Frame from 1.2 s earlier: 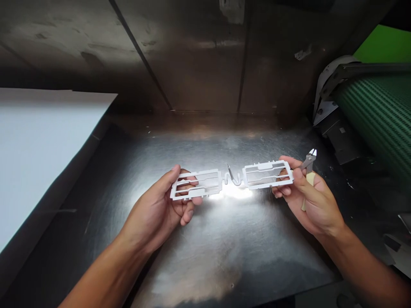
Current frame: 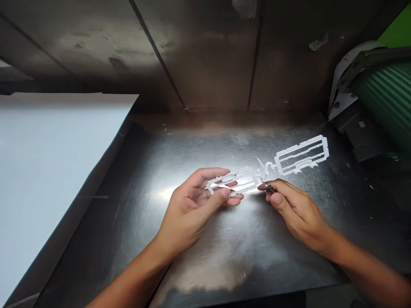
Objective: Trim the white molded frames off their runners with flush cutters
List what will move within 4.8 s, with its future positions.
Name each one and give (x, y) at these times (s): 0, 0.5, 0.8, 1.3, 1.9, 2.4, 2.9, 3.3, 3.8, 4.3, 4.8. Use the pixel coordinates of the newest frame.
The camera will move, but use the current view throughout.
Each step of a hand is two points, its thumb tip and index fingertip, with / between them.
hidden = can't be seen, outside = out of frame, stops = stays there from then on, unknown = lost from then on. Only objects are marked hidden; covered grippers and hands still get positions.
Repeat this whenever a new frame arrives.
flush cutters with cream handles: (270, 189) (269, 189) (269, 189) (269, 190) (260, 201) (241, 231) (276, 200) (297, 185) (271, 189) stops
white molded frame: (232, 182) (237, 186) (237, 187) (237, 188) (235, 203) (208, 251) (208, 261) (197, 249) (208, 245) (212, 246) (214, 249)
white molded frame: (302, 155) (304, 161) (302, 161) (301, 163) (283, 169) (248, 186) (224, 179) (239, 193) (231, 185) (233, 187) (235, 190)
white plastic runner: (266, 169) (271, 173) (271, 173) (271, 175) (257, 186) (255, 192) (252, 199) (270, 194) (264, 167) (267, 172) (269, 176)
left hand: (234, 187)/(228, 174) (237, 191)/(233, 177) (237, 192)/(234, 178) (238, 193)/(234, 179) (236, 188)/(231, 179) (247, 200)/(228, 212) (249, 197)/(240, 198) (237, 190)/(229, 187) (230, 185)/(222, 190) (232, 190)/(226, 193) (235, 192)/(228, 193)
right hand: (269, 194)/(263, 200) (267, 193)/(269, 206) (267, 194)/(268, 205) (267, 195)/(270, 206) (255, 209)/(265, 215) (237, 245)/(251, 242) (256, 204)/(257, 203) (275, 187)/(277, 198) (271, 193)/(265, 169) (268, 195)/(264, 165) (269, 195)/(268, 162)

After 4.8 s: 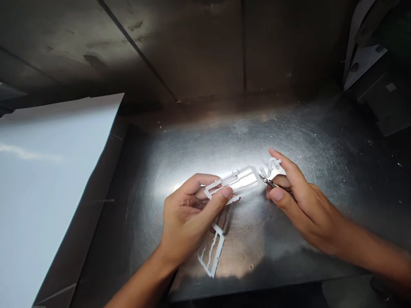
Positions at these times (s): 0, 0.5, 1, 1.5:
white molded frame: (211, 251) (213, 251) (212, 254) (187, 266)
white molded frame: (232, 185) (234, 185) (236, 183) (225, 178)
left hand: (232, 187)/(225, 189) (233, 186)/(226, 190) (237, 182)/(228, 177) (228, 178)/(228, 177)

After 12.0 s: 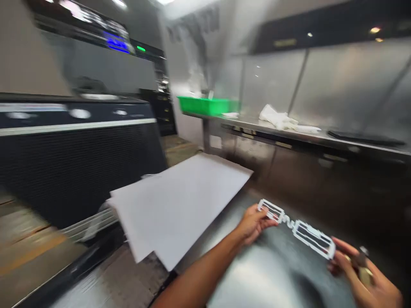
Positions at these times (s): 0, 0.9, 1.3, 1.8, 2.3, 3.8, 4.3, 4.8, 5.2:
white molded frame: (271, 211) (288, 223) (288, 223) (286, 219) (287, 220) (282, 232) (287, 230) (288, 241) (287, 238)
white molded frame: (314, 239) (335, 252) (335, 252) (331, 250) (331, 249) (334, 253) (329, 245) (338, 255) (338, 254)
white plastic runner: (288, 222) (306, 235) (306, 235) (304, 235) (305, 234) (308, 242) (310, 239) (315, 249) (314, 248)
left hand: (275, 207)/(269, 211) (291, 228)/(275, 232) (294, 227)/(279, 232) (288, 222)/(276, 223) (287, 223)/(276, 224) (287, 231)/(278, 221) (290, 239)/(281, 222) (294, 251)/(287, 224) (294, 246)/(286, 221)

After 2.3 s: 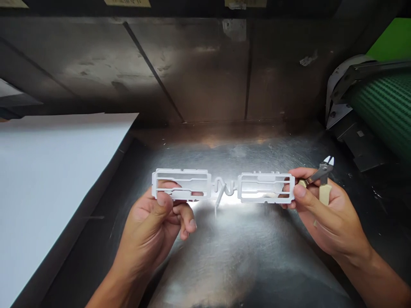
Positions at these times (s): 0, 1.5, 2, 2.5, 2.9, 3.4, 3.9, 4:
flush cutters with cream handles: (323, 176) (311, 168) (314, 168) (317, 168) (325, 169) (324, 170) (317, 171) (314, 171)
white molded frame: (182, 185) (198, 197) (194, 200) (214, 199) (210, 198) (208, 197) (202, 198) (198, 199)
white molded frame: (266, 187) (275, 185) (266, 188) (281, 180) (281, 180) (280, 181) (277, 182) (273, 182)
white plastic runner: (224, 187) (241, 187) (237, 191) (252, 188) (250, 188) (250, 187) (244, 186) (241, 187)
left hand: (177, 196)/(180, 193) (165, 229)/(184, 186) (187, 229)/(190, 182) (210, 231)/(203, 178) (208, 221)/(202, 175) (207, 216)/(196, 169) (200, 221)/(191, 180) (194, 225)/(188, 182)

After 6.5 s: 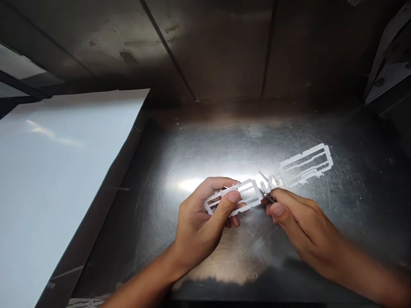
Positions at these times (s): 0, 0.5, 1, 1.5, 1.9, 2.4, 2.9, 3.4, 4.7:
flush cutters with cream handles: (270, 198) (271, 201) (270, 200) (275, 198) (265, 166) (303, 171) (283, 196) (303, 187) (289, 190)
white molded frame: (234, 199) (236, 200) (235, 197) (234, 202) (243, 211) (236, 227) (249, 233) (218, 225) (225, 246)
white molded frame: (306, 166) (293, 164) (262, 151) (262, 151) (262, 158) (273, 174) (262, 184) (237, 171) (247, 188)
white plastic runner: (271, 182) (267, 183) (240, 149) (240, 149) (240, 153) (259, 140) (257, 148) (269, 154) (290, 172)
left hand: (239, 189)/(237, 189) (242, 190)/(240, 192) (238, 186)/(236, 187) (238, 184)/(234, 189) (248, 196)/(239, 203) (249, 199)/(246, 196) (250, 207)/(258, 182) (222, 173)/(219, 168) (227, 185)/(223, 176)
right hand: (269, 201)/(276, 224) (268, 205)/(279, 224) (271, 201)/(275, 223) (272, 207)/(274, 210) (272, 172)/(263, 160) (275, 179)/(271, 177) (262, 202)/(254, 194) (303, 195)/(288, 203) (288, 191)/(289, 150)

